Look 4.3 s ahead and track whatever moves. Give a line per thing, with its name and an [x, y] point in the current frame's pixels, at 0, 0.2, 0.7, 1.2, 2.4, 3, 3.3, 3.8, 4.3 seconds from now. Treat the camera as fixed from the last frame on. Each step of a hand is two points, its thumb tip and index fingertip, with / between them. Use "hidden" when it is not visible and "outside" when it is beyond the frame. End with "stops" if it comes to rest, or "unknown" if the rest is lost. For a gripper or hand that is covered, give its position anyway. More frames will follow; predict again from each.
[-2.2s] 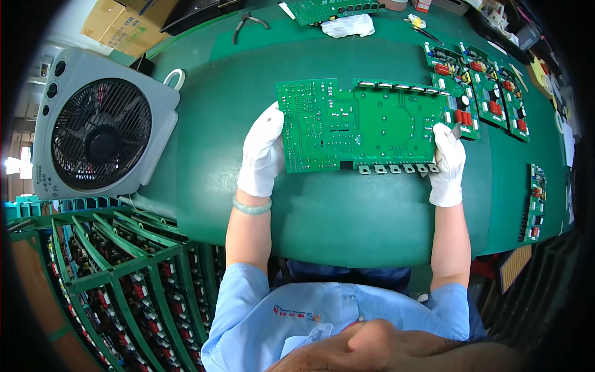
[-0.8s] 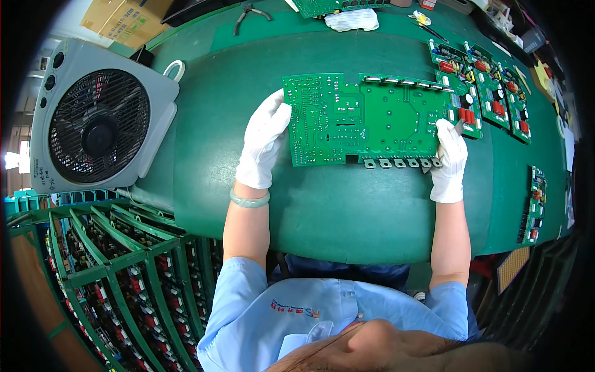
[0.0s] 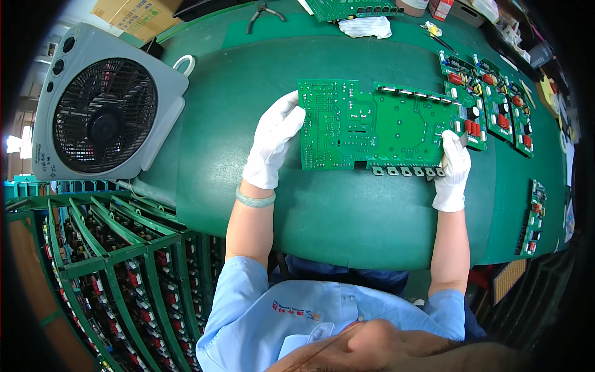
green circuit board with red capacitors: [377, 127] [373, 126] [371, 123] [349, 130] [320, 148] stops
small utility knife: [463, 140] [461, 144] [454, 143] hidden [402, 156] [391, 157] [386, 158] [377, 159] [375, 158]
left hand: [303, 111]/[310, 90] [303, 106]/[307, 83] [300, 105]/[301, 91] [286, 110]/[288, 104] [300, 120]/[297, 105] [303, 121]/[301, 110] [303, 120]/[302, 109] [310, 120]/[309, 112] [310, 120]/[310, 112]
right hand: [448, 140]/[440, 131] [442, 138]/[437, 132] [437, 137]/[436, 130] [420, 156]/[407, 139] [403, 153]/[398, 133] [412, 154]/[410, 132] [404, 146]/[396, 134] [388, 169]/[379, 150] [388, 169]/[380, 151]

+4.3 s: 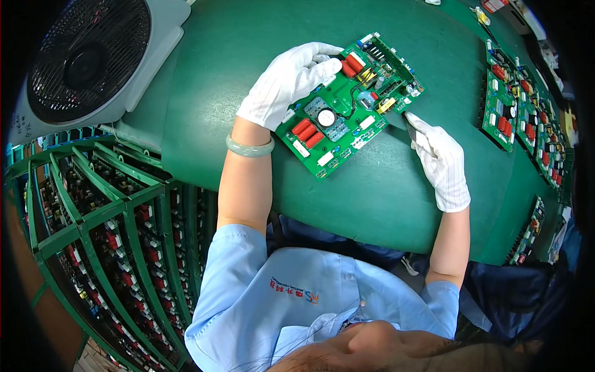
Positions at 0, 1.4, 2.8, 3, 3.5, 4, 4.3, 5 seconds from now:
green circuit board with red capacitors: [349, 105] [364, 98] [219, 43] stops
green circuit board with red capacitors: [501, 97] [501, 97] [472, 103] [435, 113] [417, 97] [409, 106] stops
small utility knife: [404, 126] [399, 121] hidden hidden [497, 127] [497, 146] stops
left hand: [341, 65]/[338, 57] [339, 153]/[334, 108] [300, 80]/[288, 55] [347, 72]/[344, 72] [345, 54]/[348, 50] [312, 54]/[325, 54] [315, 53]/[329, 53] [317, 52]/[328, 54]
right hand: [416, 141]/[412, 119] [411, 138]/[407, 116] [425, 133]/[428, 106] [494, 123]/[484, 102] [487, 119]/[474, 116] [482, 135]/[471, 132] [483, 140]/[473, 136] [481, 140]/[471, 136]

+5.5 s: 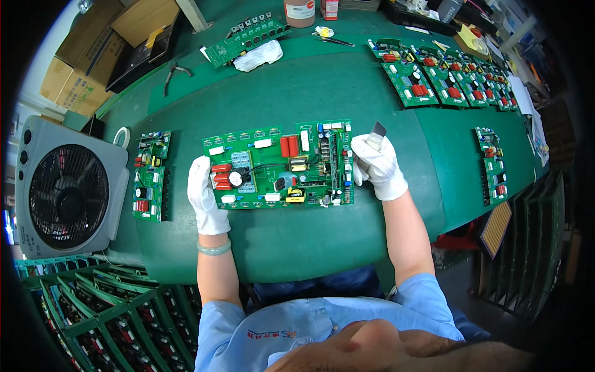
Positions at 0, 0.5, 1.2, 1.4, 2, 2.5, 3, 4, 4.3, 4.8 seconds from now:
green circuit board with red capacitors: [280, 166] [280, 166] [279, 166] [279, 166] [279, 165] [280, 165] [280, 163] [313, 255] [328, 263] [330, 269]
small utility knife: [376, 137] [375, 137] [374, 135] [373, 135] [374, 135] [376, 133] [376, 127] [401, 225] [409, 235] [406, 241]
left hand: [202, 162]/[211, 159] [202, 162]/[212, 159] [201, 163]/[212, 156] [201, 163]/[213, 158] [202, 162]/[213, 157] [202, 163]/[212, 157] [197, 169]/[212, 160] [241, 255]/[259, 245] [259, 277]/[276, 260] [276, 292]/[275, 266]
right hand: [353, 142]/[345, 150] [354, 141]/[344, 151] [352, 138]/[347, 152] [352, 138]/[347, 152] [351, 139]/[345, 152] [354, 137]/[347, 146] [353, 130]/[346, 135] [385, 225]/[379, 230] [394, 239]/[391, 233] [393, 243]/[389, 236]

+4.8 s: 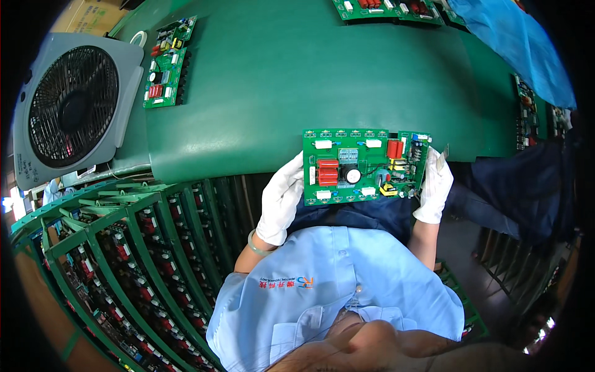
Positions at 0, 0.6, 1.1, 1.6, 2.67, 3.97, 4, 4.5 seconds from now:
green circuit board with red capacitors: [365, 166] [363, 165] [361, 164] [362, 162] [365, 163] [381, 110] stops
small utility knife: [443, 156] [439, 161] [440, 159] [447, 155] [454, 154] [356, 185] [351, 185] [330, 195]
left hand: [303, 183]/[305, 152] [306, 177]/[297, 148] [303, 172]/[288, 144] [299, 169]/[287, 144] [306, 169]/[299, 144] [312, 127]/[326, 111] stops
right hand: [431, 153]/[426, 148] [428, 154]/[424, 148] [428, 152]/[426, 142] [433, 145]/[431, 133] [438, 146]/[429, 132] [367, 170]/[355, 138] [362, 172]/[349, 139] [342, 184]/[330, 147]

